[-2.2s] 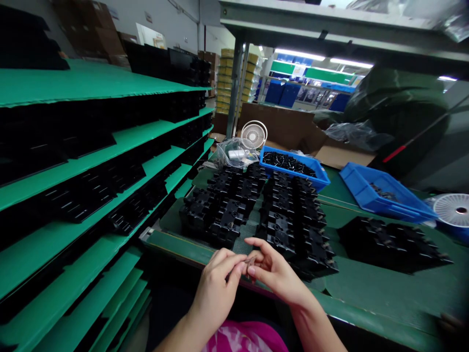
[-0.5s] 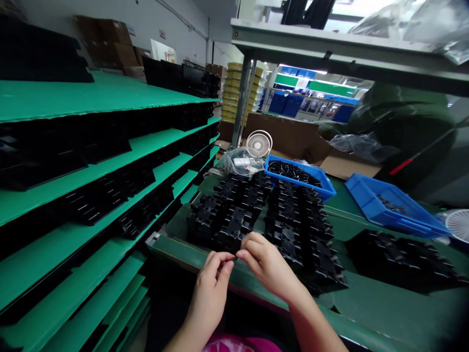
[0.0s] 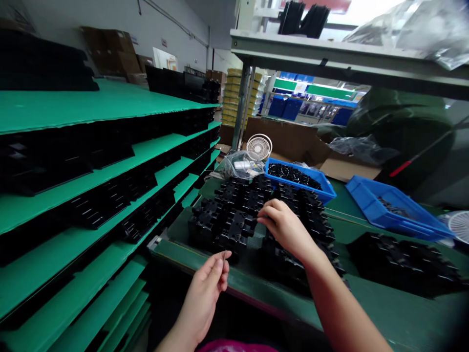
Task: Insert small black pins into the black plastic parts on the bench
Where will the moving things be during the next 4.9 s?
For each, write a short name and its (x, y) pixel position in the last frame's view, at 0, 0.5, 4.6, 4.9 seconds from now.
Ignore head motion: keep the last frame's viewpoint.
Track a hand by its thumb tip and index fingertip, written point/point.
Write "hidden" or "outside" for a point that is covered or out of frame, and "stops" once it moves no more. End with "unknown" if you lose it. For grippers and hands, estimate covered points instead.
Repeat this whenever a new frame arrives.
left hand: (223, 258)/(229, 253) (212, 245)/(215, 243) unknown
right hand: (258, 220)/(258, 221) (243, 216)/(240, 210) (243, 166)/(237, 162) (245, 161)/(241, 160)

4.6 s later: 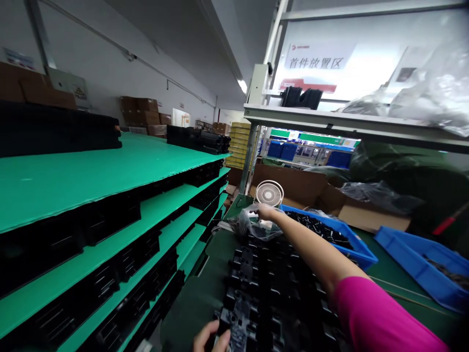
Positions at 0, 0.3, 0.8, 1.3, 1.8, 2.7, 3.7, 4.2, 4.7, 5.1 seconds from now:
bunch of small thin pins: hidden hidden (277, 222) outside outside outside outside outside outside outside
right hand: (258, 218)/(251, 214) (262, 215)/(256, 213) (280, 230)/(274, 225) outside outside outside outside outside outside outside

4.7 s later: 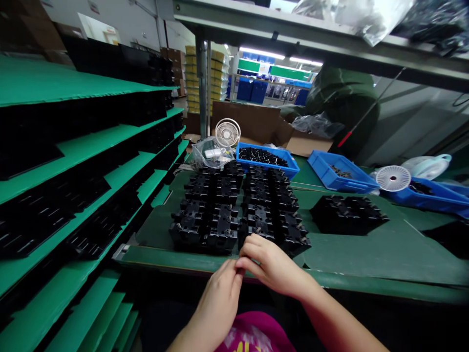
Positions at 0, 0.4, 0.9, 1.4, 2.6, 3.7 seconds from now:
bunch of small thin pins: (238, 269) (227, 272) (226, 260) (227, 261) outside outside
left hand: (242, 270)/(250, 268) (238, 266)/(236, 271) (229, 257)/(234, 272) (229, 266)/(230, 264) outside outside
right hand: (241, 262)/(244, 263) (247, 259)/(249, 262) (250, 260)/(246, 267) (237, 258)/(237, 259) outside outside

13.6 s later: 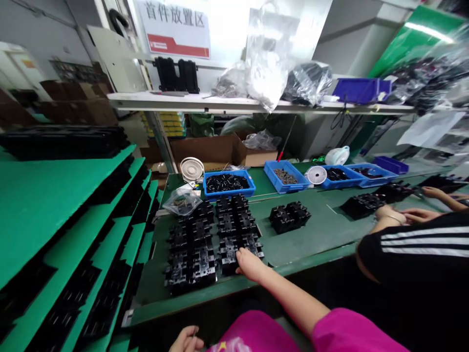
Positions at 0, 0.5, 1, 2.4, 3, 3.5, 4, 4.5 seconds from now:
black plastic housing with metal plates: (240, 251) (240, 251) (263, 231) (263, 185) stops
black plastic housing with metal plates: (191, 269) (191, 269) (192, 265) (240, 245) (239, 250) stops
bunch of small thin pins: hidden hidden hidden hidden (222, 253) (193, 256) (173, 242) (192, 230)
right hand: (238, 269)/(238, 260) (241, 265)/(242, 260) (272, 245)/(273, 244) (252, 193)/(251, 190) (226, 248)/(228, 258) (192, 250)/(204, 258) (188, 230)/(192, 243) (196, 223)/(199, 234)

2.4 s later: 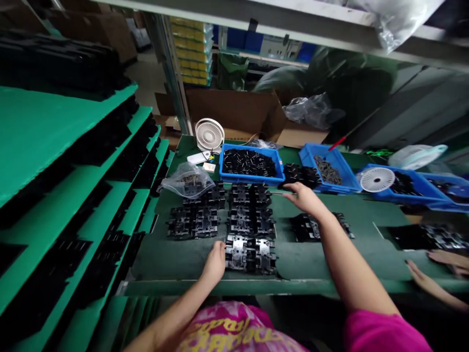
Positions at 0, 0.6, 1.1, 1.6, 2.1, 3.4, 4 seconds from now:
bunch of small thin pins: hidden (229, 290) (185, 287) (161, 256) (191, 250) (191, 250) (187, 252)
left hand: (222, 247)/(226, 247) (229, 297)/(233, 283) (183, 290)/(189, 297) (154, 259)/(171, 248) (184, 253)/(193, 254) (194, 252)/(198, 258) (186, 254)/(192, 250)
right hand: (284, 193)/(284, 186) (237, 291)/(236, 298) (185, 281)/(202, 292) (184, 253)/(188, 266) (197, 241)/(200, 253) (190, 252)/(193, 250) (208, 228)/(208, 229)

